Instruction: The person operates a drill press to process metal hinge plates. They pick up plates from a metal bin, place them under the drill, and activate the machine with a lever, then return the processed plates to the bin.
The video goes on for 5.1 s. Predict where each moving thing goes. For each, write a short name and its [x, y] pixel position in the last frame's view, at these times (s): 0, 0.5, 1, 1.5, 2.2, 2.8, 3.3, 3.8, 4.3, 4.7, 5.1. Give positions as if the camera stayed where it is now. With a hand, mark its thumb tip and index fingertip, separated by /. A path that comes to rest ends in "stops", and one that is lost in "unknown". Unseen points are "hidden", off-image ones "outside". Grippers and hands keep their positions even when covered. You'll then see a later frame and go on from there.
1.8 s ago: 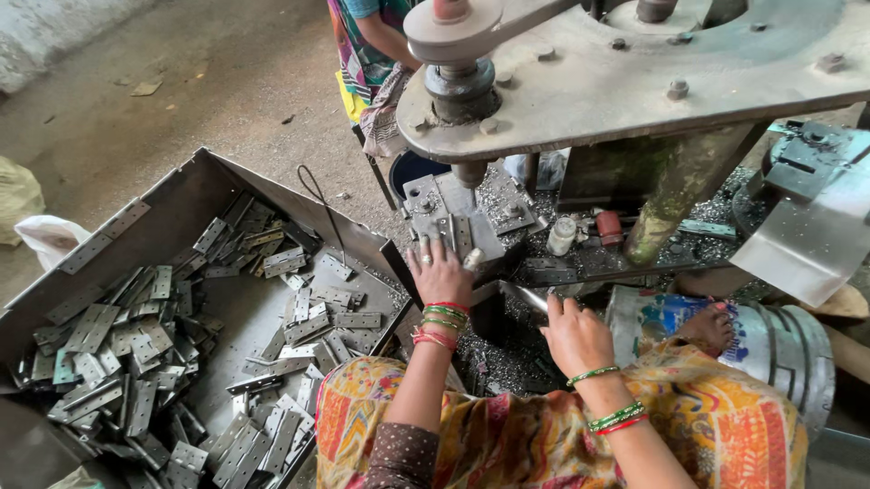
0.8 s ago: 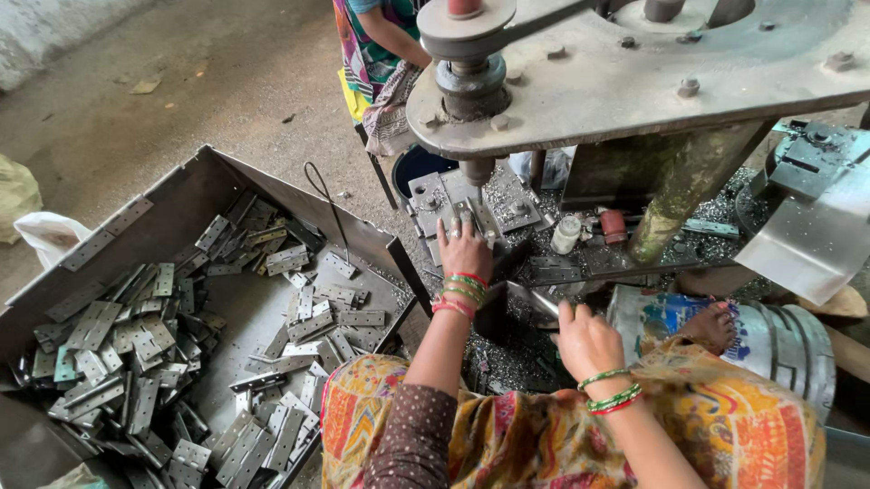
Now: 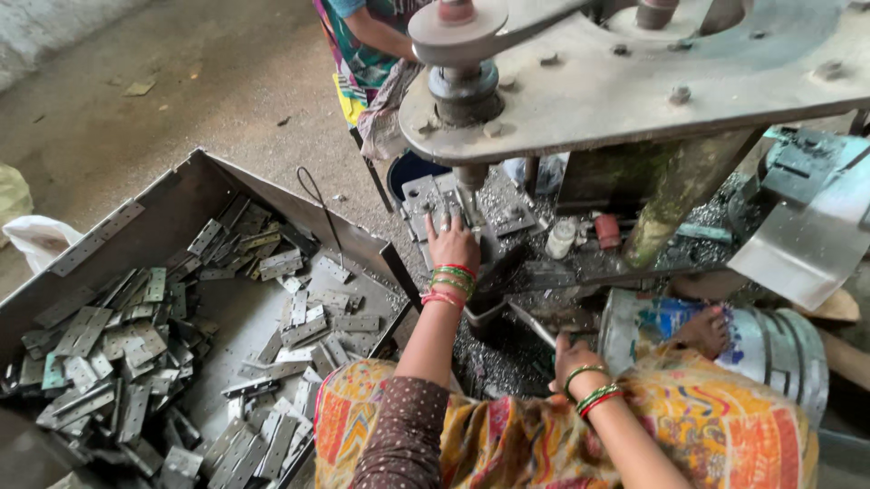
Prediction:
metal drill press lever: [527, 321] [531, 314] [533, 286] [535, 277] [538, 283] [536, 280] [530, 291] [532, 297] [531, 310] [529, 304] [526, 315]
steel hinge plate: hidden hidden hidden hidden [254, 390] [248, 414] [349, 298] [484, 242] [469, 227] [464, 227] [456, 218]
left hand: [469, 232]/[466, 231] [467, 221]/[467, 219] [337, 332]/[330, 309] [296, 421]/[306, 373] [260, 411]/[259, 388] [253, 443]/[252, 430] [331, 317]/[328, 279] [491, 275]/[481, 246] [482, 254]/[476, 240] [478, 253]/[471, 248] [482, 245]/[472, 247]
right hand: [552, 378]/[567, 324] [559, 366]/[570, 317] [561, 317]/[582, 312] [570, 312]/[588, 306] [571, 319]/[588, 311] [567, 317]/[586, 309] [549, 328]/[562, 305] [550, 331]/[559, 309] [552, 361]/[567, 320] [551, 353]/[564, 317] [549, 370]/[565, 337]

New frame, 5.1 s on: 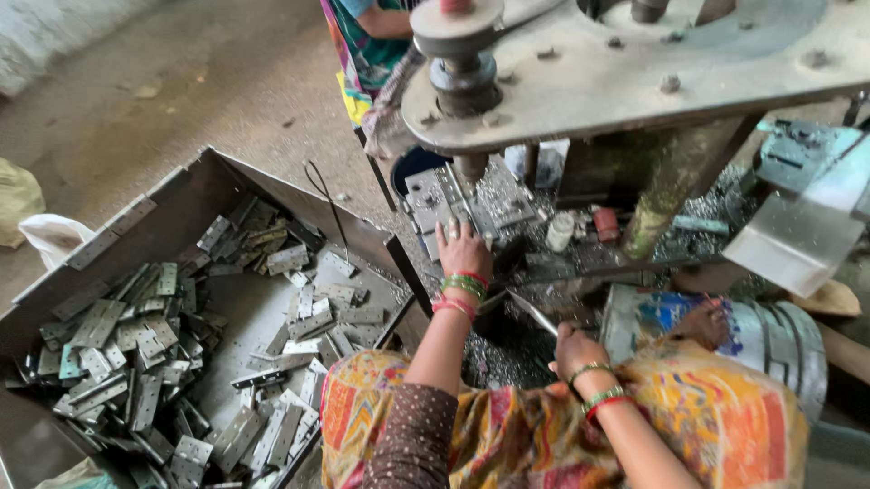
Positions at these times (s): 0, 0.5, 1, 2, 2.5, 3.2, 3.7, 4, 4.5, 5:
metal drill press lever: [530, 310] [531, 300] [534, 311] [540, 286] [533, 291] [529, 290] [532, 304] stops
steel hinge plate: [464, 215] [463, 200] [463, 202] [495, 250] [449, 217] [475, 234] [473, 218] [472, 217] [471, 212] [466, 208]
left hand: [488, 241]/[478, 243] [481, 232]/[478, 234] [476, 232]/[475, 233] [497, 270]/[492, 258] [452, 220]/[445, 213] [491, 272]/[472, 245] [483, 237]/[477, 235] stops
right hand: [552, 363]/[568, 331] [555, 362]/[571, 327] [556, 374]/[572, 333] [550, 316]/[561, 297] [552, 316]/[563, 299] [550, 321]/[559, 301] [562, 349]/[572, 314] [557, 350]/[572, 316] [556, 366]/[573, 321] [555, 373]/[573, 325]

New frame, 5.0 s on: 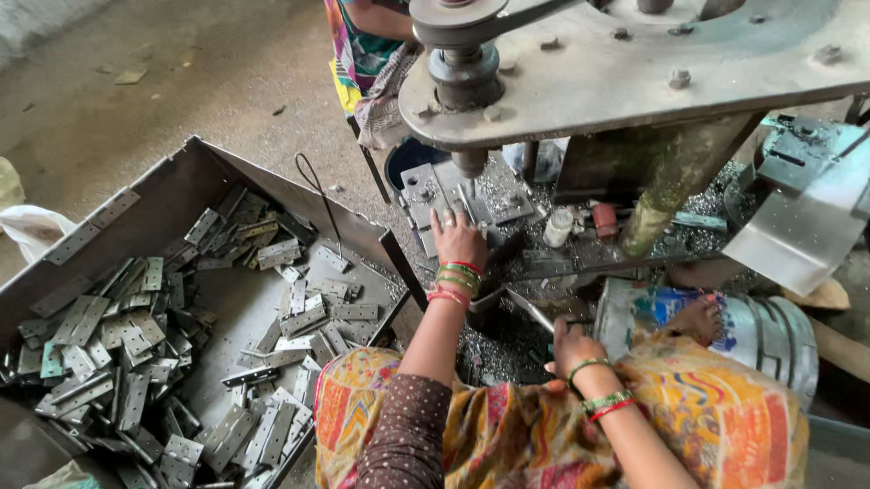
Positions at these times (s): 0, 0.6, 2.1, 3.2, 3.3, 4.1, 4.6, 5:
metal drill press lever: [527, 307] [528, 298] [530, 269] [540, 286] [534, 286] [532, 292] stops
steel hinge plate: [459, 202] [458, 192] [466, 183] [466, 183] [466, 183] [466, 183] [458, 178] hidden
steel hinge plate: hidden hidden [239, 410] [263, 379] [264, 359] [481, 229] [472, 215] [472, 214]
left hand: [480, 236]/[473, 234] [471, 224]/[467, 221] [261, 430]/[261, 420] [268, 391]/[258, 379] [278, 365]/[263, 354] [497, 271]/[481, 238] [482, 242]/[476, 231] [484, 242]/[476, 236]
right hand: [549, 370]/[568, 322] [548, 342]/[562, 303] [566, 302]/[582, 292] [560, 321]/[573, 298] [555, 322]/[568, 301] [556, 317]/[563, 306] [559, 333]/[566, 312] [553, 349]/[571, 312]

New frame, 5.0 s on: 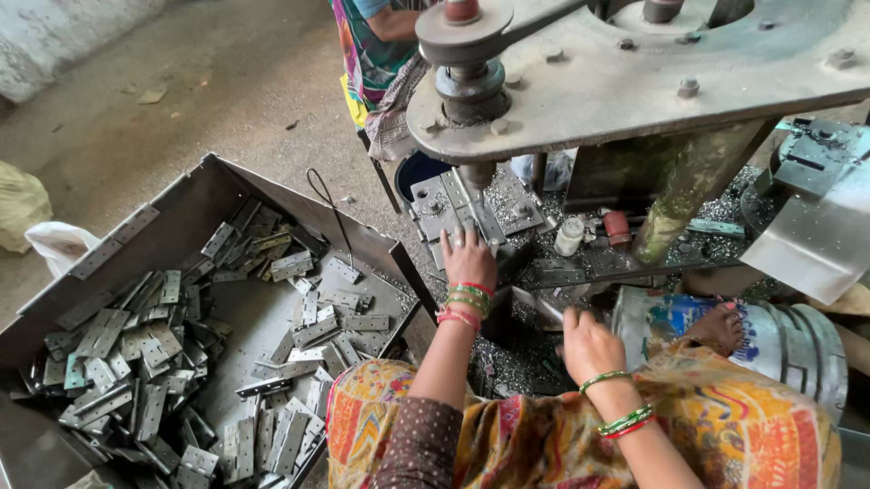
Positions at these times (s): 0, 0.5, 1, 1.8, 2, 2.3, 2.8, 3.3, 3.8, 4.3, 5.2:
metal drill press lever: [538, 304] [533, 302] [533, 308] [533, 297] [531, 296] [532, 295] [533, 297] [538, 317] [537, 314] [536, 301] [541, 286]
steel hinge plate: [473, 221] [465, 210] [464, 205] [492, 250] [497, 257] [455, 243] [484, 237] [473, 223] [466, 211] [465, 190] [461, 198]
left hand: [486, 249]/[478, 243] [474, 238]/[471, 232] [475, 240]/[474, 238] [497, 274]/[491, 260] [501, 261]/[488, 257] [481, 245]/[481, 227] [497, 260]/[480, 245] [481, 249]/[475, 237] [486, 254]/[479, 251] [479, 232]/[473, 226] [331, 347]/[316, 330]
right hand: [558, 356]/[576, 319] [557, 353]/[573, 317] [556, 356]/[571, 316] [568, 317]/[564, 304] [565, 320]/[566, 310] [564, 324]/[566, 307] [556, 330]/[565, 308] [558, 369]/[573, 321] [560, 371]/[571, 333] [565, 366]/[577, 324] [571, 315]/[589, 310]

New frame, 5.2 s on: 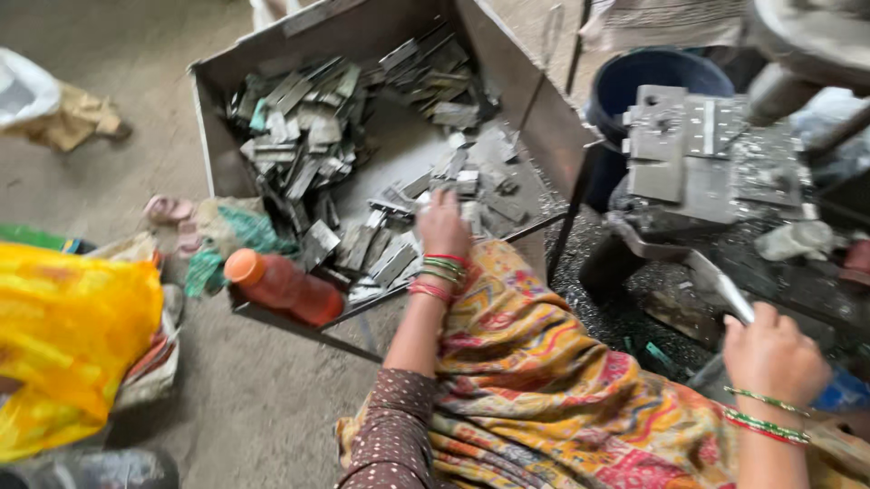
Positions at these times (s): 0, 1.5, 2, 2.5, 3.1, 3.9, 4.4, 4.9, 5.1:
metal drill press lever: [715, 277] [710, 293] [683, 308] [686, 296] [684, 306] [693, 296] [700, 285] [709, 289] [710, 293]
steel hinge plate: hidden [678, 211] [683, 172] [677, 163] [687, 141] [688, 132] [702, 225] [645, 154] [650, 167]
left hand: [460, 219]/[453, 196] [694, 253]/[682, 208] [703, 209]/[678, 201] [680, 197]/[669, 198] [682, 172]/[676, 167] [675, 175]/[673, 180] [724, 237]/[713, 214] [638, 189]/[634, 161] [655, 202]/[644, 173]
right hand: [731, 324]/[760, 332] [713, 328]/[736, 327] [674, 362]/[715, 347] [675, 357]/[720, 338] [667, 375]/[719, 333] [690, 355]/[730, 320] [722, 328]/[740, 311] [707, 333]/[738, 325] [709, 333]/[741, 324]

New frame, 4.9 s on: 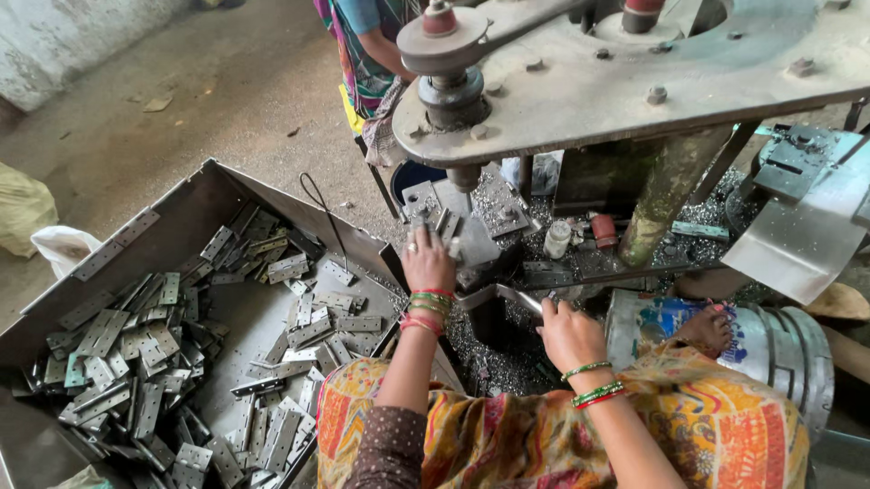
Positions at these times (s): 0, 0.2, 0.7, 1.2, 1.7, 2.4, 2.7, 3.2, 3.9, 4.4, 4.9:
metal drill press lever: [519, 297] [520, 300] [523, 308] [522, 301] [523, 297] [531, 325] [540, 307] [526, 281] [534, 291] [523, 304] [524, 304]
steel hinge plate: [435, 225] [441, 233] [461, 232] [458, 225] [455, 212] [454, 203] stops
steel hinge plate: hidden hidden hidden hidden hidden hidden hidden hidden [285, 400] [414, 251] [472, 243]
left hand: [442, 252]/[429, 235] [455, 256]/[438, 239] [476, 256]/[471, 251] [472, 251]/[470, 249] [467, 244]/[467, 244] [465, 233]/[466, 233] [450, 268]/[449, 241] [290, 431]/[279, 419] [294, 403]/[293, 408] [411, 268]/[405, 246] [483, 265]/[475, 254]
right hand: [538, 330]/[550, 312] [538, 329]/[550, 311] [551, 351]/[555, 317] [549, 352]/[558, 315] [550, 347]/[557, 308] [556, 379]/[563, 330] [559, 344]/[579, 332] [564, 314]/[575, 302] [557, 326]/[567, 300] [543, 338]/[549, 310] [545, 336]/[551, 309]

